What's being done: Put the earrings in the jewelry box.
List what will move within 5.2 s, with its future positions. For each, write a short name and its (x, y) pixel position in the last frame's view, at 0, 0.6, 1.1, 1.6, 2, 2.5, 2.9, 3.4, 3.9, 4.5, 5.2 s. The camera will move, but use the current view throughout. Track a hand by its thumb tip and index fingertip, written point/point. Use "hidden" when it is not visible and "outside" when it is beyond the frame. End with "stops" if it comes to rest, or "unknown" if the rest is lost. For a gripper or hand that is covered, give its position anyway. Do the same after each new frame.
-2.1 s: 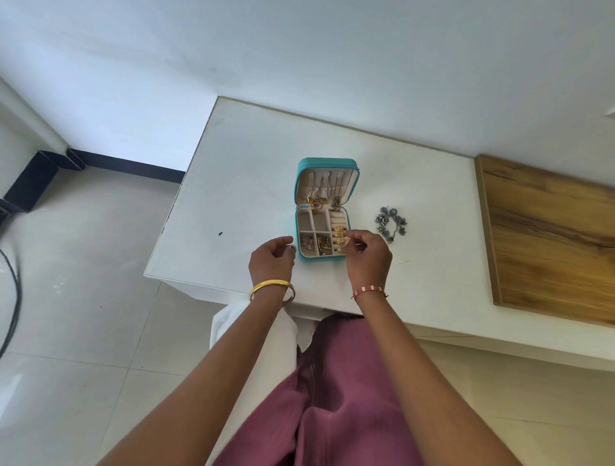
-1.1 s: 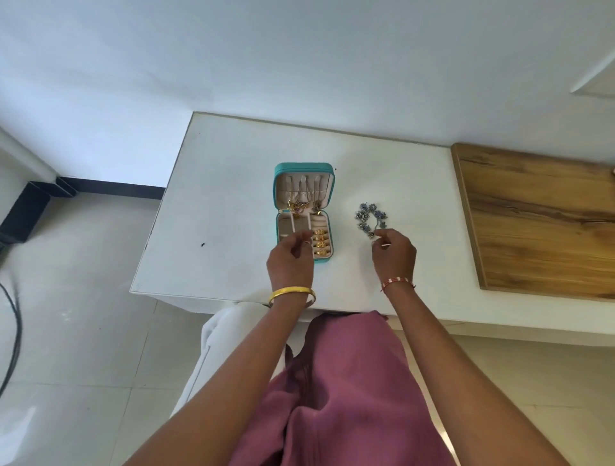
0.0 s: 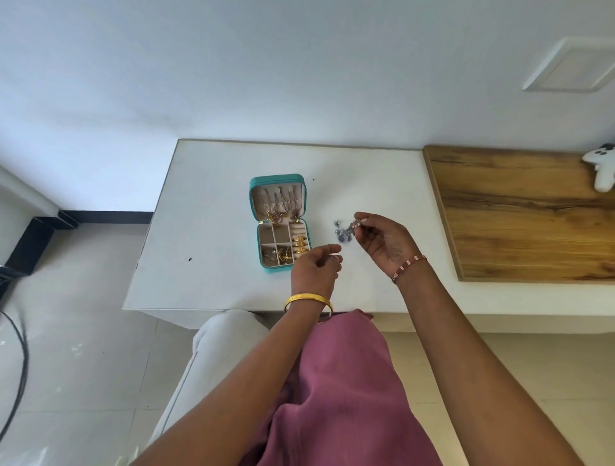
bunch of silver dangling earrings: (348, 232) (336, 237) (329, 260) (324, 267) (326, 264) (322, 271) (320, 267) (313, 281) (302, 297) (303, 315) (303, 320)
left hand: (331, 260)/(340, 249) (325, 240)/(335, 243) (322, 241)/(335, 255) (323, 243)/(332, 260) (323, 256)/(327, 255) (322, 259)/(327, 256) (307, 255)/(316, 259) (313, 277)/(314, 287) (293, 283)/(305, 299) (301, 279)/(295, 314) (294, 284)/(308, 283)
right hand: (359, 222)/(357, 217) (356, 218)/(352, 212) (344, 238)/(333, 242) (337, 245)/(335, 252) (338, 240)/(335, 246) (330, 262)/(327, 256) (331, 266)/(321, 265) (326, 270)/(312, 266) (317, 280)/(299, 275) (312, 271)/(300, 303) (320, 295)/(312, 306)

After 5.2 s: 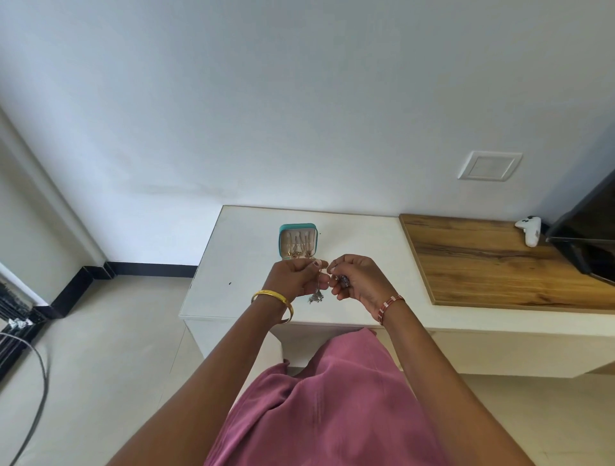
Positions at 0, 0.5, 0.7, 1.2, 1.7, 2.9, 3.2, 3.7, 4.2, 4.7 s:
bunch of silver dangling earrings: (324, 282) (322, 283) (322, 285) (319, 286) (318, 284) (323, 288) (323, 291) (296, 295) (308, 288) (323, 271)
left hand: (319, 263)/(326, 263) (314, 269)/(317, 270) (314, 273)/(316, 275) (314, 269)/(313, 271) (315, 265)/(313, 266) (309, 268)/(320, 260) (299, 277)/(313, 270) (298, 266)/(307, 261) (310, 269)/(319, 267) (313, 278)/(324, 271)
right hand: (333, 271)/(329, 272) (327, 269)/(325, 275) (328, 270)/(326, 275) (324, 276)/(325, 279) (322, 271)/(324, 275) (325, 272)/(325, 275) (327, 279)/(321, 277) (340, 265)/(334, 275) (313, 268)/(317, 268) (325, 258)/(322, 259)

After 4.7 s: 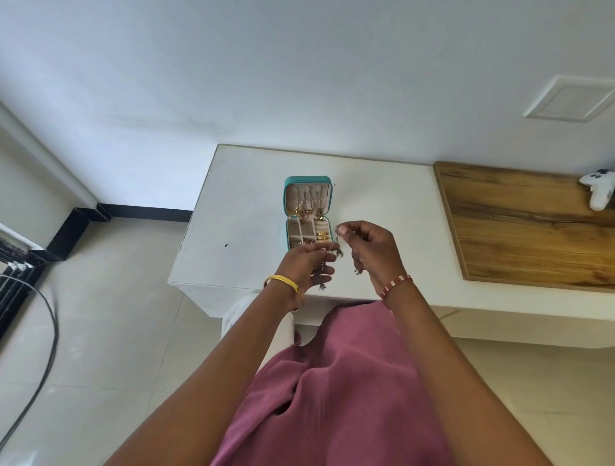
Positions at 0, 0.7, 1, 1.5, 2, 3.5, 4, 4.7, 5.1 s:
bunch of silver dangling earrings: (338, 246) (336, 240) (348, 224) (345, 230) (330, 246) (320, 246) (324, 255) (327, 246) (319, 247)
left hand: (325, 253)/(339, 248) (319, 264)/(325, 250) (312, 275)/(323, 258) (313, 241)/(327, 244) (326, 235)/(334, 246) (317, 240)/(325, 243) (311, 237)/(312, 236) (320, 238)/(326, 238) (315, 237)/(319, 234)
right hand: (341, 229)/(338, 230) (345, 223)/(342, 226) (354, 211)/(349, 214) (345, 217)/(344, 227) (335, 229)/(331, 229) (319, 257)/(324, 252) (339, 243)/(327, 243) (335, 238)/(330, 231) (323, 235)/(318, 227)

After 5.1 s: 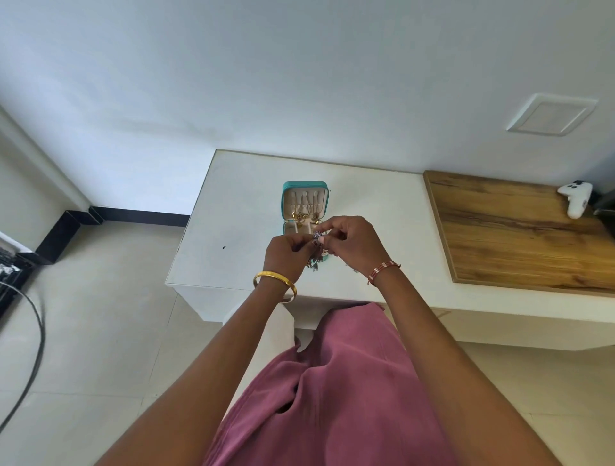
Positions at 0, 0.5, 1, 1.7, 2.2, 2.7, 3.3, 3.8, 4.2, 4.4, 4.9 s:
bunch of silver dangling earrings: (317, 248) (316, 226) (295, 219) (291, 231) stops
silver dangling earring: (352, 264) (352, 264) (352, 264) (352, 264) (346, 260) (344, 252) (340, 242) (344, 243) (336, 249) stops
left hand: (314, 238)/(317, 236) (288, 247)/(297, 246) (270, 241)/(281, 240) (306, 245)/(316, 244) (328, 262)/(339, 263) (326, 249)/(329, 238) (337, 247)/(345, 246) (339, 239)/(346, 245) (322, 239)/(336, 254) (321, 242)/(331, 258) (329, 240)/(342, 252)
right hand: (321, 236)/(316, 228) (321, 214)/(318, 211) (298, 216)/(293, 213) (356, 244)/(348, 242) (350, 261)/(350, 262) (349, 249)/(346, 248) (347, 241)/(341, 238) (350, 243)/(345, 240) (344, 242)/(340, 247) (349, 248)/(340, 245) (348, 254)/(341, 250)

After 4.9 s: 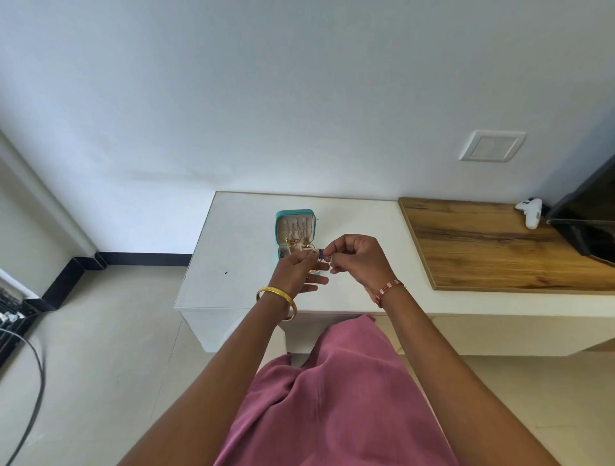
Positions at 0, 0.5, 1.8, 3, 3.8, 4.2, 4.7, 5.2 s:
silver dangling earring: (321, 256) (321, 261) (321, 251) (321, 270) (311, 247) (310, 259) stops
silver dangling earring: hidden hidden hidden (338, 252) (324, 259) (319, 256) (313, 252) (309, 255)
left hand: (316, 248)/(326, 256) (322, 259)/(322, 256) (318, 250)/(329, 248) (321, 258)/(327, 252) (309, 244)/(316, 236) (309, 251)/(315, 244) (309, 251)/(316, 235) (303, 256)/(317, 257)
right hand: (331, 258)/(325, 253) (338, 256)/(333, 250) (328, 242)/(327, 243) (343, 256)/(345, 256) (325, 241)/(326, 250) (316, 247)/(320, 254) (312, 246)/(312, 241) (312, 239)/(309, 238)

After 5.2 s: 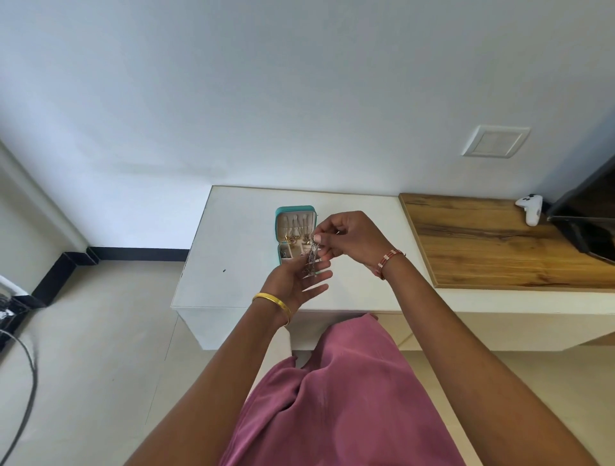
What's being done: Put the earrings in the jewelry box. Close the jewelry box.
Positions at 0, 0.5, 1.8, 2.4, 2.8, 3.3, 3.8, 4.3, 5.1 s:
teal jewelry box: (296, 240) (296, 240) (296, 240) (296, 242) (297, 242) (295, 241) (294, 240) (295, 248) (293, 255)
silver dangling earring: (311, 258) (310, 239) (294, 250) (294, 250) (294, 250) (294, 250) (294, 250) (294, 250) hidden
silver dangling earring: (314, 256) (312, 238) (295, 251) (295, 251) (295, 251) (295, 251) (295, 251) (295, 251) hidden
left hand: (307, 256)/(321, 257) (289, 262)/(297, 258) (270, 262)/(278, 259) (278, 270)/(276, 263) (275, 274)/(274, 268) (275, 274)/(274, 269) (274, 274)/(273, 266) (274, 274)/(273, 266) (274, 261)/(274, 268)
right hand: (317, 239)/(314, 237) (320, 229)/(316, 226) (317, 248)/(310, 246) (315, 272)/(316, 266) (315, 268)/(317, 265) (315, 214)/(314, 212) (310, 208)/(308, 218) (315, 234)/(314, 225) (307, 266)/(310, 259)

